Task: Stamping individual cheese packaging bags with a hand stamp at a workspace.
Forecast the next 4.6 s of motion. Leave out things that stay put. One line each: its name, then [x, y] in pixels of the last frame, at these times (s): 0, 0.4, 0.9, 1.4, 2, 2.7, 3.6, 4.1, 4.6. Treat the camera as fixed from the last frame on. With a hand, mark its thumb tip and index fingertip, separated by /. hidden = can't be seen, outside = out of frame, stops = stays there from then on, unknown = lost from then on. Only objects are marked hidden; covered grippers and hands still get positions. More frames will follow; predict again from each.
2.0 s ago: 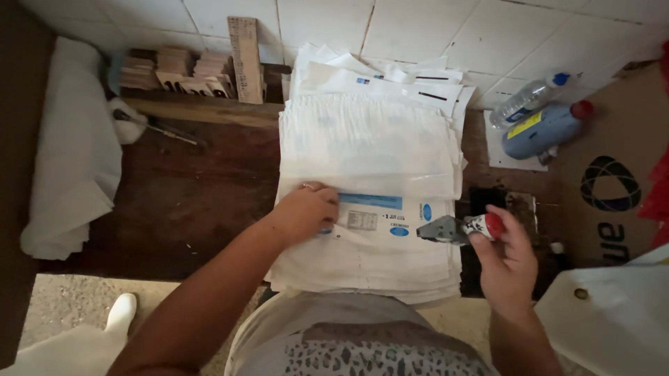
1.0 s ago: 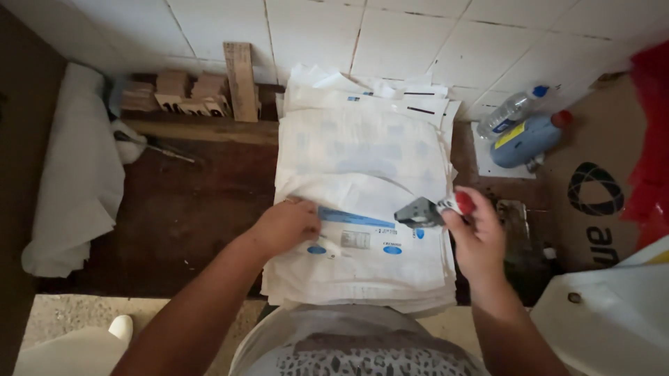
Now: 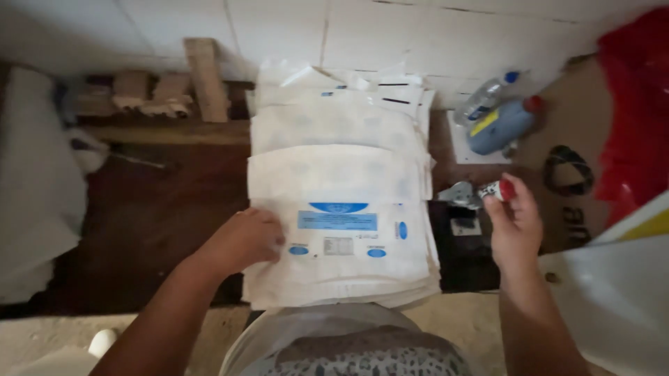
hand stamp with red knob: [476, 193] [485, 198] [479, 197] [376, 237] [430, 218] [372, 245] [413, 257] [448, 255] [446, 249]
white cheese bag with blue print: [340, 235] [340, 232] [341, 173] [340, 162] [340, 162] hidden hidden hidden hidden
white cheese bag with blue print: hidden hidden [337, 235] [337, 235] [337, 235] [339, 174] stops
left hand: [275, 252]/[279, 240] [284, 237]/[285, 236] [278, 183]/[280, 181] [297, 200]/[289, 169] [280, 255]/[281, 252] [289, 200]/[289, 192] [275, 272]/[285, 251] [278, 278]/[293, 246] unknown
right hand: [491, 199]/[508, 176] [492, 204]/[506, 183] [487, 201]/[498, 180] [372, 246]/[378, 224] [443, 225]/[458, 199] [371, 255]/[378, 234] [425, 270]/[442, 244] [461, 265]/[477, 239] [460, 257]/[479, 232]

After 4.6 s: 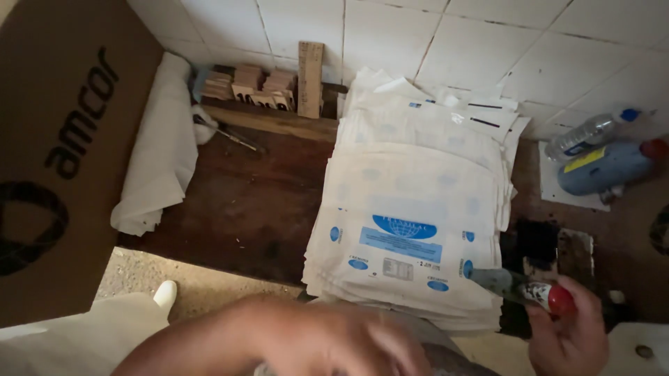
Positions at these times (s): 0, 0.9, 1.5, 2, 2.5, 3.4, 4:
hand stamp with red knob: [520, 288] [530, 308] [443, 253] [515, 256] [444, 256] [441, 247] [583, 238]
white cheese bag with blue print: [400, 254] [402, 248] [411, 186] [411, 186] hidden hidden hidden
white cheese bag with blue print: hidden hidden [403, 248] [405, 249] [417, 210] hidden hidden
right hand: [535, 300]/[562, 280] [545, 326]/[572, 301] [438, 261]/[452, 240] [529, 262]/[552, 240] [441, 265]/[454, 243] [435, 255]/[450, 235] [594, 248]/[623, 231]

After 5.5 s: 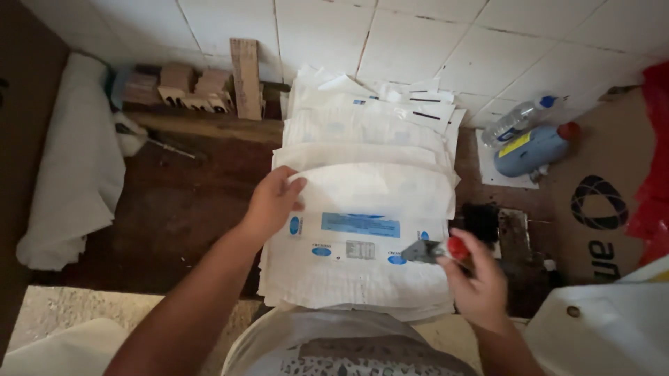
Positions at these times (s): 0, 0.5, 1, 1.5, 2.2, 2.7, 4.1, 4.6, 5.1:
hand stamp with red knob: [434, 251] [406, 236] [412, 233] [407, 227] [434, 274] [397, 248] [498, 223] [505, 229] [516, 226]
white cheese bag with blue print: [359, 245] [359, 245] [359, 245] [359, 245] [361, 228] [367, 195] hidden hidden hidden
white cheese bag with blue print: hidden hidden hidden hidden hidden hidden [365, 251] [376, 214] [374, 187]
left hand: [302, 180]/[302, 185] [314, 188]/[292, 149] [324, 208]/[312, 158] [307, 260]/[315, 244] [317, 236]/[314, 236] [319, 210]/[322, 202] [303, 268]/[309, 252] [313, 201]/[317, 200] [316, 252]/[327, 233]
right hand: [444, 260]/[453, 232] [409, 243]/[419, 221] [416, 241]/[427, 217] [412, 231]/[423, 207] [447, 286]/[459, 258] [393, 257]/[405, 234] [510, 231]/[531, 211] [509, 234]/[526, 214] [524, 232]/[545, 213]

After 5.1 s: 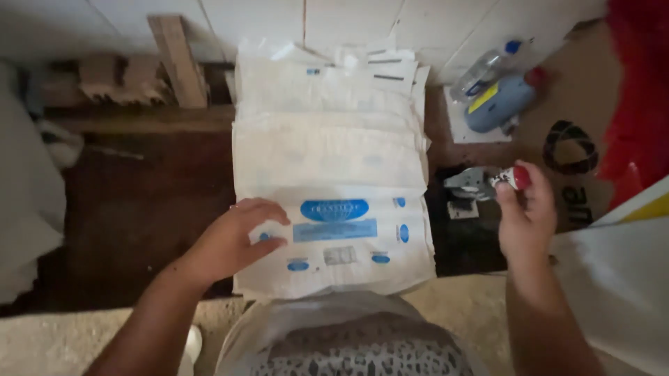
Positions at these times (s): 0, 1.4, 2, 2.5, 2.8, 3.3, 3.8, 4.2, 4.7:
hand stamp with red knob: [486, 182] [413, 248] [408, 207] [377, 230] [393, 209] [408, 233] [407, 206] [493, 180] [478, 185]
white cheese bag with blue print: [337, 242] [342, 185] [328, 165] hidden hidden hidden hidden hidden hidden
white cheese bag with blue print: hidden [335, 242] [338, 229] [334, 162] [332, 163] hidden hidden hidden hidden
white cheese bag with blue print: hidden hidden hidden [335, 237] [340, 235] [342, 166] [333, 168] hidden hidden
white cheese bag with blue print: hidden hidden hidden hidden hidden [339, 242] [339, 242] [336, 225] [333, 174]
left hand: [280, 240]/[289, 219] [256, 189]/[266, 186] [280, 245]/[280, 240] [278, 193]/[248, 156] [276, 264]/[284, 245] [262, 187]/[260, 178] [268, 275]/[279, 249] [275, 227]/[285, 223] [277, 194]/[258, 167]
right hand: [495, 187]/[514, 164] [429, 259]/[437, 230] [421, 216]/[435, 190] [376, 242]/[383, 220] [403, 211]/[412, 185] [413, 246]/[427, 217] [419, 209]/[435, 180] [501, 186]/[522, 162] [478, 187]/[495, 166]

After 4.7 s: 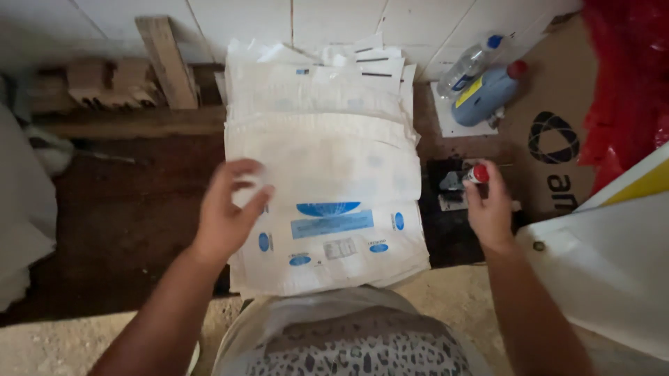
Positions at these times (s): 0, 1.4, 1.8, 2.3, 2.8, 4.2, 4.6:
hand stamp with red knob: [464, 180] [465, 234] [444, 250] [378, 225] [464, 223] [474, 174] [466, 185]
white cheese bag with blue print: hidden [330, 237] [333, 225] [326, 197] [326, 197] hidden hidden
left hand: [270, 194]/[251, 167] [286, 258]/[269, 260] [276, 240]/[288, 233] [268, 308]/[284, 274] [272, 280]/[268, 272] [278, 251]/[277, 246] [281, 236]/[279, 233]
right hand: [464, 182]/[480, 160] [478, 245]/[502, 217] [456, 260]/[472, 229] [379, 230]/[388, 205] [480, 232]/[499, 206] [481, 180]/[502, 159] [468, 189]/[483, 168]

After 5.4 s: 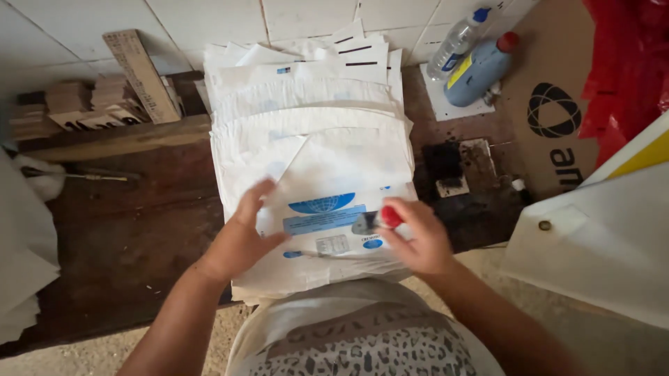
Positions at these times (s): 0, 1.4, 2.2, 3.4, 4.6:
hand stamp with red knob: [376, 220] [442, 186] [463, 161] [402, 211] [426, 223]
white cheese bag with blue print: hidden hidden hidden [324, 247] [316, 184]
left hand: [284, 237]/[271, 183] [270, 291]/[285, 259] [259, 240]/[264, 231] [265, 300]/[277, 279] [236, 201]/[232, 194]
right hand: [375, 229]/[381, 202] [453, 191]/[469, 167] [463, 168]/[476, 144] [411, 216]/[424, 187] [453, 215]/[454, 196]

